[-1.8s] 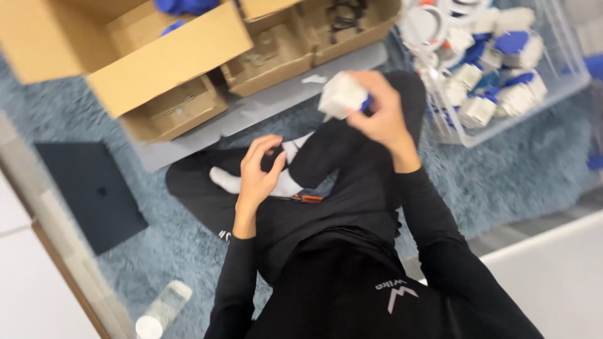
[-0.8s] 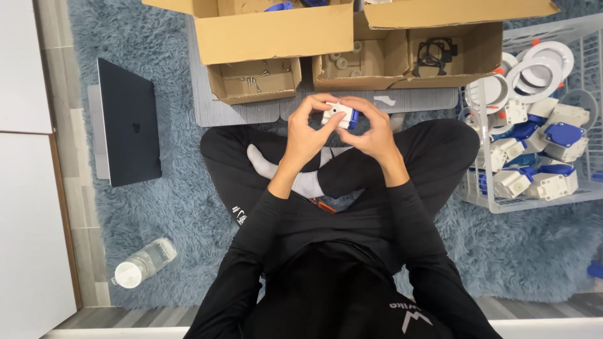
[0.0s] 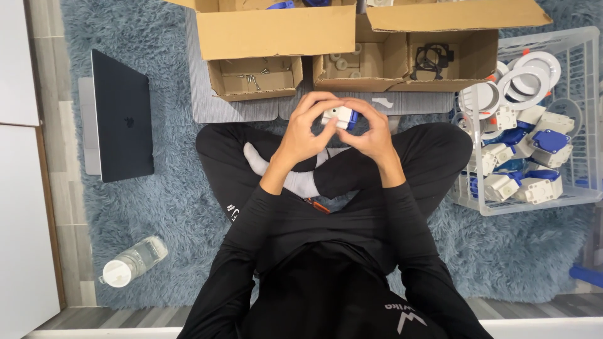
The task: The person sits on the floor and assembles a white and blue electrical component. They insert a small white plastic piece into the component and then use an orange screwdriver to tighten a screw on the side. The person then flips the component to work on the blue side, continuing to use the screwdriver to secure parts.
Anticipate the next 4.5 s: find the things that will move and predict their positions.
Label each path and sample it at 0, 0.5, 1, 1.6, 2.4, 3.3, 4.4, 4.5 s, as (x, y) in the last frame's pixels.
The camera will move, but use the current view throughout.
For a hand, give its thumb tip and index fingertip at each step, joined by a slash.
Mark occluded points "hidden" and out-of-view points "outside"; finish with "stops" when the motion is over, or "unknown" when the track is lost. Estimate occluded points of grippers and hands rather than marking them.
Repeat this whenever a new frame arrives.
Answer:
small white plastic threaded plug: (334, 111) (333, 111) (333, 112) (330, 110) (310, 112) (313, 116) (297, 124) (302, 122)
left hand: (337, 118)/(343, 104) (335, 115)/(341, 103) (333, 115)/(337, 98) (335, 114)/(338, 99) (301, 107)/(314, 104) (312, 118)/(313, 107) (287, 117)/(306, 117) (301, 122)/(299, 114)

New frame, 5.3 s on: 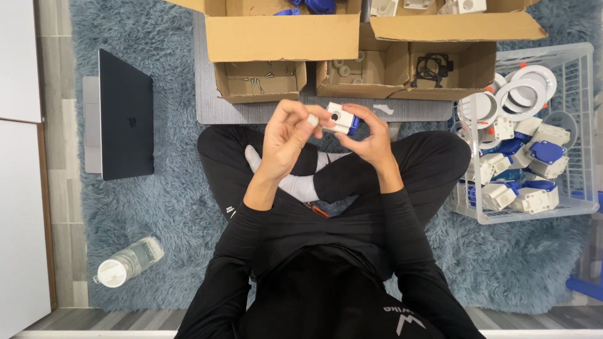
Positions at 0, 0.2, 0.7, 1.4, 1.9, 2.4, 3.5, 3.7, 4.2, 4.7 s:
small white plastic threaded plug: (312, 121) (302, 129) (311, 120) (313, 120) (313, 131) (305, 132) (312, 132) (301, 140) hidden hidden
left hand: (310, 124)/(308, 115) (288, 113)/(319, 124) (307, 121)/(315, 107) (304, 122)/(317, 107) (320, 139)/(308, 127) (299, 129)/(319, 125) (320, 138)/(306, 130) (292, 124)/(312, 133) (345, 97)/(357, 92) (361, 74)/(369, 63)

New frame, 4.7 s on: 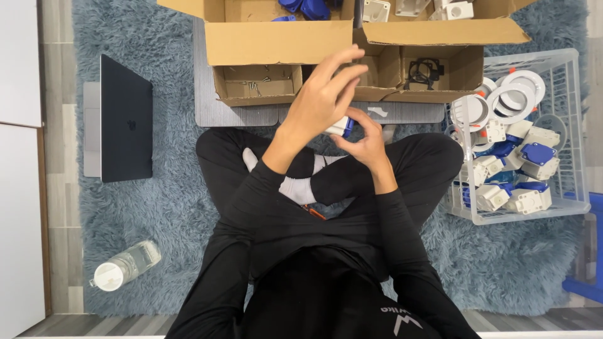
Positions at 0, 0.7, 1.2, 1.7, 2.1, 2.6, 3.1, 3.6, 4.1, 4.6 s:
white and blue electrical socket: (339, 125) (337, 123) (335, 120) (334, 120) (335, 120) (334, 119) stops
orange-handled screwdriver: (313, 211) (313, 211) (313, 211) (313, 211) (313, 211) (313, 211) (313, 210) (313, 209) (373, 166) (403, 154)
left hand: (356, 78)/(364, 68) (346, 134)/(346, 110) (348, 135)/(345, 109) (346, 134)/(344, 109) (346, 134)/(343, 109) (346, 134)/(343, 110) (343, 132)/(340, 108) stops
right hand: (333, 134)/(341, 111) (338, 137)/(346, 111) (316, 182)/(321, 165) (298, 186)/(304, 176) (293, 198)/(290, 186) (304, 209)/(302, 209) (318, 216)/(315, 208) (317, 218)/(315, 211) (392, 178)/(391, 163) (442, 161)/(437, 154)

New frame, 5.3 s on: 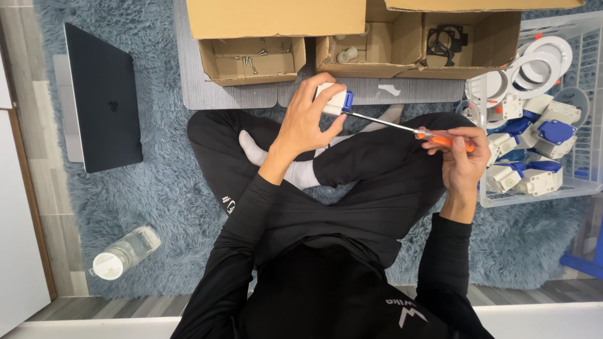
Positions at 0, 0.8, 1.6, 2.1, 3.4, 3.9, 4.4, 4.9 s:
right hand: (462, 138)/(454, 132) (442, 134)/(433, 135) (434, 142)/(436, 129) (426, 147)/(437, 137) (436, 139)/(438, 132) (441, 132)/(434, 130) (448, 128)/(431, 133) (435, 139)/(437, 127)

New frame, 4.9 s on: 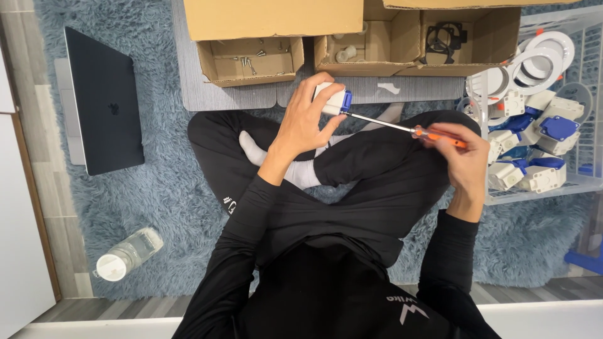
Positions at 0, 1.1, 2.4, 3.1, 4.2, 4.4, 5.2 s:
orange-handled screwdriver: (413, 131) (415, 132) (414, 136) (423, 133) (409, 149) (406, 152) (419, 158)
small metal screw: (345, 113) (345, 113) (344, 112) (346, 108) (344, 139) (343, 143) hidden
left hand: (345, 115)/(343, 86) (345, 115)/(344, 86) (344, 114)/(344, 84) (342, 110)/(340, 79) (361, 144)/(369, 133) (360, 147)/(367, 142) (299, 63)/(293, 59)
right hand: (435, 138)/(438, 125) (433, 141)/(443, 126) (445, 135)/(439, 129) (440, 147)/(453, 142) (428, 162)/(437, 158) (425, 165)/(434, 162) (442, 163)/(449, 154)

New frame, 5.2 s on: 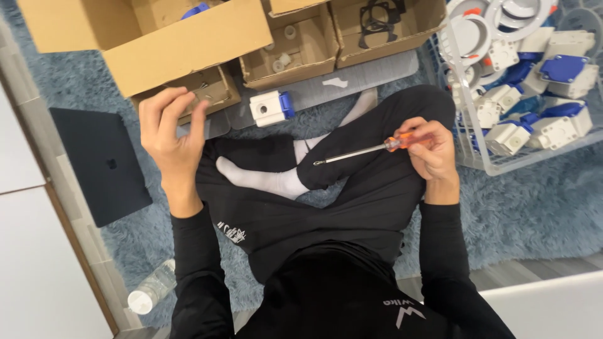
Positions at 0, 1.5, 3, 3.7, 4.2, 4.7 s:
orange-handled screwdriver: (384, 146) (379, 134) (365, 108) (364, 108) (362, 109) (360, 110)
left hand: (202, 96)/(192, 95) (280, 118)/(274, 102) (288, 121)/(275, 98) stops
right hand: (409, 146)/(415, 135) (425, 122)/(416, 117) (413, 102)/(411, 97) (407, 95)/(401, 96) (406, 94)/(397, 100) (385, 116)/(392, 105)

